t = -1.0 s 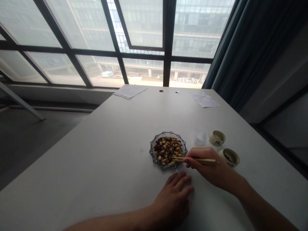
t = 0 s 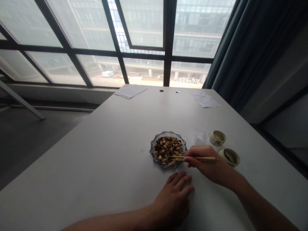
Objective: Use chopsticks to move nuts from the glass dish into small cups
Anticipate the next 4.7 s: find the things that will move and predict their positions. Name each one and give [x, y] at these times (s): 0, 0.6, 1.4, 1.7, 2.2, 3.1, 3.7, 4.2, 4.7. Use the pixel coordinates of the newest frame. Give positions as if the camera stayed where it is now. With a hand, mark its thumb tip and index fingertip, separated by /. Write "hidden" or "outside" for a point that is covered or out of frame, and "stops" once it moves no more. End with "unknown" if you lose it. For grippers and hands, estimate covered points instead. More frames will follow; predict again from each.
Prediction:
pair of wooden chopsticks: [193, 158] [194, 155] [266, 148] [252, 144] [236, 151] [194, 159] [196, 158] [251, 152] [226, 155]
right hand: [183, 158]/[187, 165] [186, 152]/[189, 163] [247, 138]/[247, 147] [235, 136]/[236, 143] [219, 142]/[219, 152] [183, 159]/[189, 167] [186, 154]/[189, 164] [244, 143]/[238, 150] unknown

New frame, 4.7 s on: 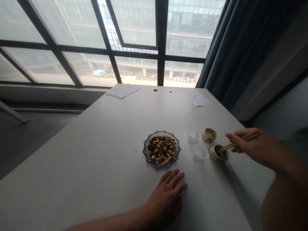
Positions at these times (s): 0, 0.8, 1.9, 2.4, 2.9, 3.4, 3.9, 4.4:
pair of wooden chopsticks: [213, 151] [186, 156] [189, 151] [219, 146] [254, 139] [192, 155] [187, 156] [185, 155]

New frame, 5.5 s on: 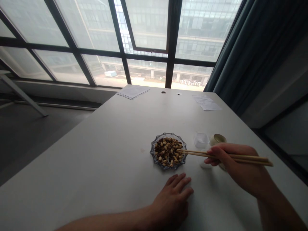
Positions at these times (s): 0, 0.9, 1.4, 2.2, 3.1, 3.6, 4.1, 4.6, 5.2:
pair of wooden chopsticks: [224, 157] [193, 158] [196, 155] [192, 157] [254, 151] [258, 150] [197, 159] [194, 161] [191, 163]
right hand: [207, 147]/[205, 155] [184, 153]/[188, 164] [188, 146]/[188, 156] [185, 150]/[186, 161] [241, 142]/[243, 149] [238, 139]/[235, 145] [187, 158]/[188, 164] [185, 163]/[186, 168] [182, 165]/[185, 170]

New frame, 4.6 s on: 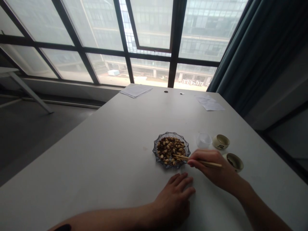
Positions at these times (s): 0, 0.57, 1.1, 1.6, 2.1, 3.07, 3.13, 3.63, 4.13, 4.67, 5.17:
pair of wooden chopsticks: [198, 160] [195, 163] [209, 162] [195, 158] [196, 160] [199, 157] [201, 157] [268, 158] [266, 149] [201, 159] [195, 160]
left hand: [189, 204]/[196, 193] [189, 205]/[196, 194] [189, 205]/[197, 193] [188, 205]/[196, 194] [189, 204]/[196, 194] [189, 205]/[196, 193] [189, 204]/[196, 193] [185, 204]/[197, 193] [181, 199]/[197, 191] [187, 204]/[197, 193] [189, 204]/[196, 193]
right hand: [189, 162]/[190, 167] [186, 164]/[188, 169] [199, 159]/[199, 168] [187, 154]/[189, 163] [185, 157]/[189, 166] [193, 148]/[191, 160] [194, 147]/[192, 159] [256, 141]/[248, 147] [251, 139]/[253, 147] [191, 154]/[191, 163] [188, 153]/[188, 165]

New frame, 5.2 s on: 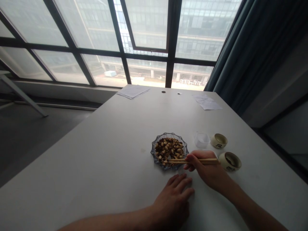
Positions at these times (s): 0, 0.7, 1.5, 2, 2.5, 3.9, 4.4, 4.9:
pair of wooden chopsticks: [193, 161] [209, 158] [260, 150] [249, 158] [196, 161] [249, 147] [216, 162] [196, 164]
left hand: [188, 206]/[195, 194] [187, 206]/[195, 194] [181, 204]/[196, 193] [185, 206]/[196, 195] [188, 206]/[195, 194] [180, 202]/[196, 192] [184, 204]/[196, 194] [188, 205]/[195, 194]
right hand: [186, 155]/[186, 166] [200, 149]/[197, 156] [242, 140]/[243, 148] [230, 146]/[226, 154] [185, 160]/[188, 167] [234, 140]/[237, 149] [207, 158]/[203, 164] [188, 162]/[187, 169]

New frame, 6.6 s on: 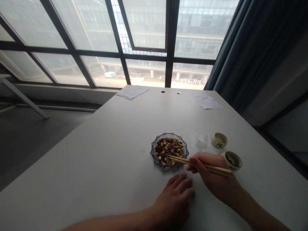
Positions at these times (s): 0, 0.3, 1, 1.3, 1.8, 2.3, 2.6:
pair of wooden chopsticks: [200, 165] [268, 157] [259, 155] [255, 154] [199, 152] [202, 153] [194, 159]
left hand: [188, 206]/[196, 194] [186, 206]/[195, 194] [182, 206]/[196, 194] [184, 205]/[196, 194] [187, 206]/[196, 194] stops
right hand: [191, 159]/[190, 170] [254, 147]/[250, 151] unknown

